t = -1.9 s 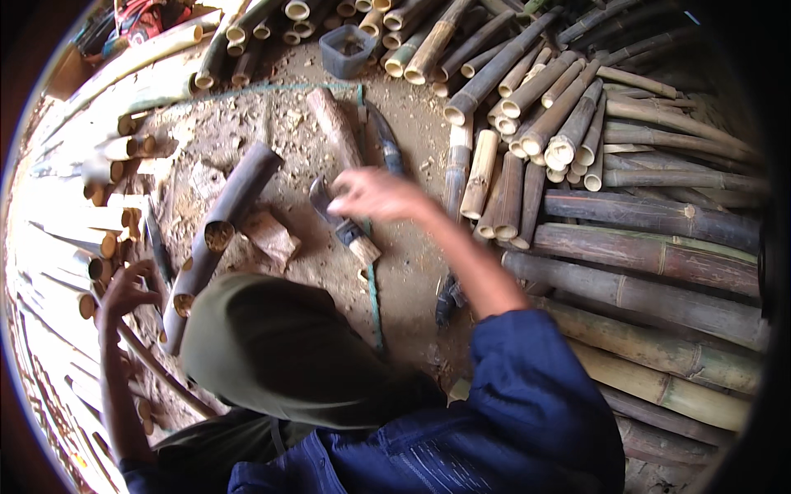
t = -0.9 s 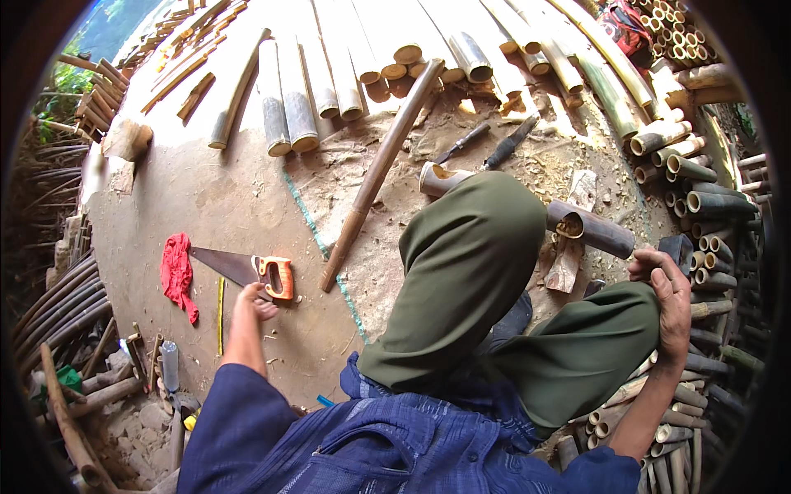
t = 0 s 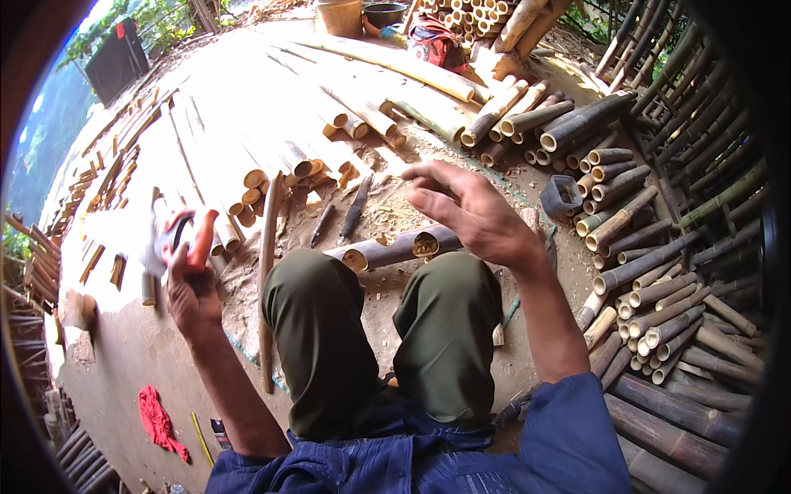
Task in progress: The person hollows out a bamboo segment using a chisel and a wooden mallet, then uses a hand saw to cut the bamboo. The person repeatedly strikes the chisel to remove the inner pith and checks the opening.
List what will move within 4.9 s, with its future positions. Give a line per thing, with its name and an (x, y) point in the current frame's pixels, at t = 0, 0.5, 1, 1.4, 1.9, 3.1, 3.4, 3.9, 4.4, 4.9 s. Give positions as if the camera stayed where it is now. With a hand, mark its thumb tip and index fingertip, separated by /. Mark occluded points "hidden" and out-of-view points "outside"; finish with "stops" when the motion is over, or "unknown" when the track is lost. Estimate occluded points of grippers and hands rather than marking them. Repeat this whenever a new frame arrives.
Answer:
hand saw with orange handle: (176, 241) (521, 109) (525, 225) (503, 267) (499, 285) (495, 278) (488, 247) (496, 276) (504, 304) (503, 303)
left hand: (180, 249)/(177, 241) (530, 163)/(527, 163) (385, 279)/(384, 238) (466, 229)/(448, 218) (470, 232)/(450, 224) (468, 231)/(448, 232) (470, 232)/(451, 231) (451, 256)/(447, 229) stops
right hand: (411, 197)/(405, 181) (569, 152)/(554, 137) (565, 282)/(557, 270) (530, 323)/(530, 305) (523, 344)/(526, 325) (521, 329)/(520, 311) (502, 293)/(508, 273) (513, 322)/(517, 306) (523, 356)/(524, 339) (520, 350)/(522, 330)

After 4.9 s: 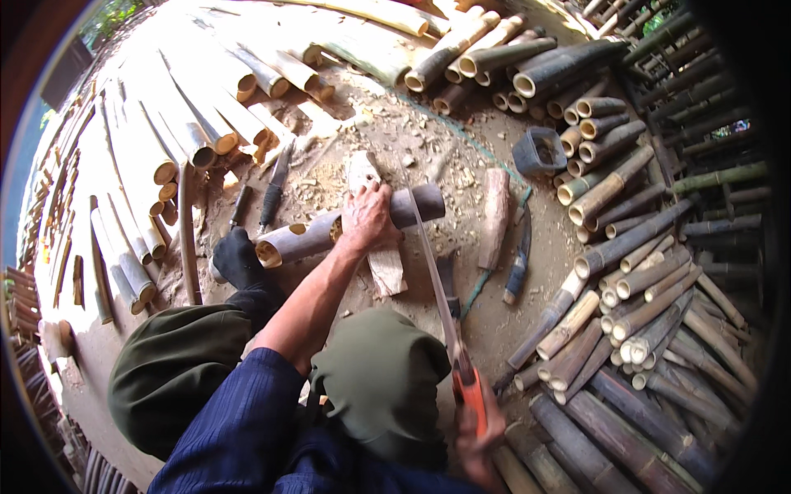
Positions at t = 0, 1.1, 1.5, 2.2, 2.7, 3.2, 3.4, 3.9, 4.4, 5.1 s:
hand saw with orange handle: (445, 315) (422, 226) (425, 216) (439, 286) (446, 314) (445, 312) (424, 222) (420, 220) (423, 239) (441, 299)
right hand: (465, 380)/(470, 350) (436, 287)/(443, 261) (446, 282)/(454, 254) (461, 356)/(470, 323) (466, 397)/(475, 365) (466, 391)/(475, 361) (438, 273)/(449, 242) (431, 268)/(442, 238) (438, 294)/(447, 265) (462, 369)/(469, 341)

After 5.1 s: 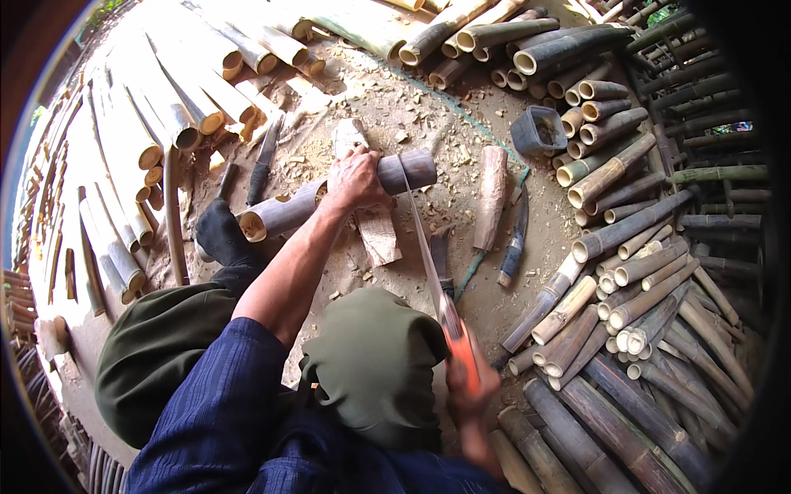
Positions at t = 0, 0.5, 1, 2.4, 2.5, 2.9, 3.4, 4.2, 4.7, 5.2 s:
hand saw with orange handle: (435, 282) (434, 278) (423, 237) (432, 278) (416, 211) (422, 257) (423, 253) (421, 251) (403, 176) (405, 201)
dark bamboo segment with carved holes: (321, 198) (320, 201) (367, 187) (377, 193) (384, 192) (380, 195) (384, 195) (384, 192) (384, 192) hidden
short dark bamboo end piece: hidden hidden hidden (406, 184) (406, 184) (403, 186) (407, 185) (407, 181) (409, 180) (425, 191)
left hand: (386, 201)/(376, 167) (391, 205)/(374, 171) (440, 161)/(440, 123) (417, 192)/(411, 175) (421, 190)/(414, 175) (419, 190)/(414, 174) (420, 192)/(414, 175) (417, 192)/(414, 175) (418, 192)/(414, 175) (436, 204)/(431, 189)
right hand: (457, 356)/(464, 326) (456, 344)/(460, 316) (422, 272)/(437, 242) (436, 349)/(455, 319) (416, 270)/(432, 245) (431, 330)/(446, 299) (432, 326)/(447, 297) (426, 325)/(444, 293) (400, 244)/(419, 217) (410, 264)/(424, 241)

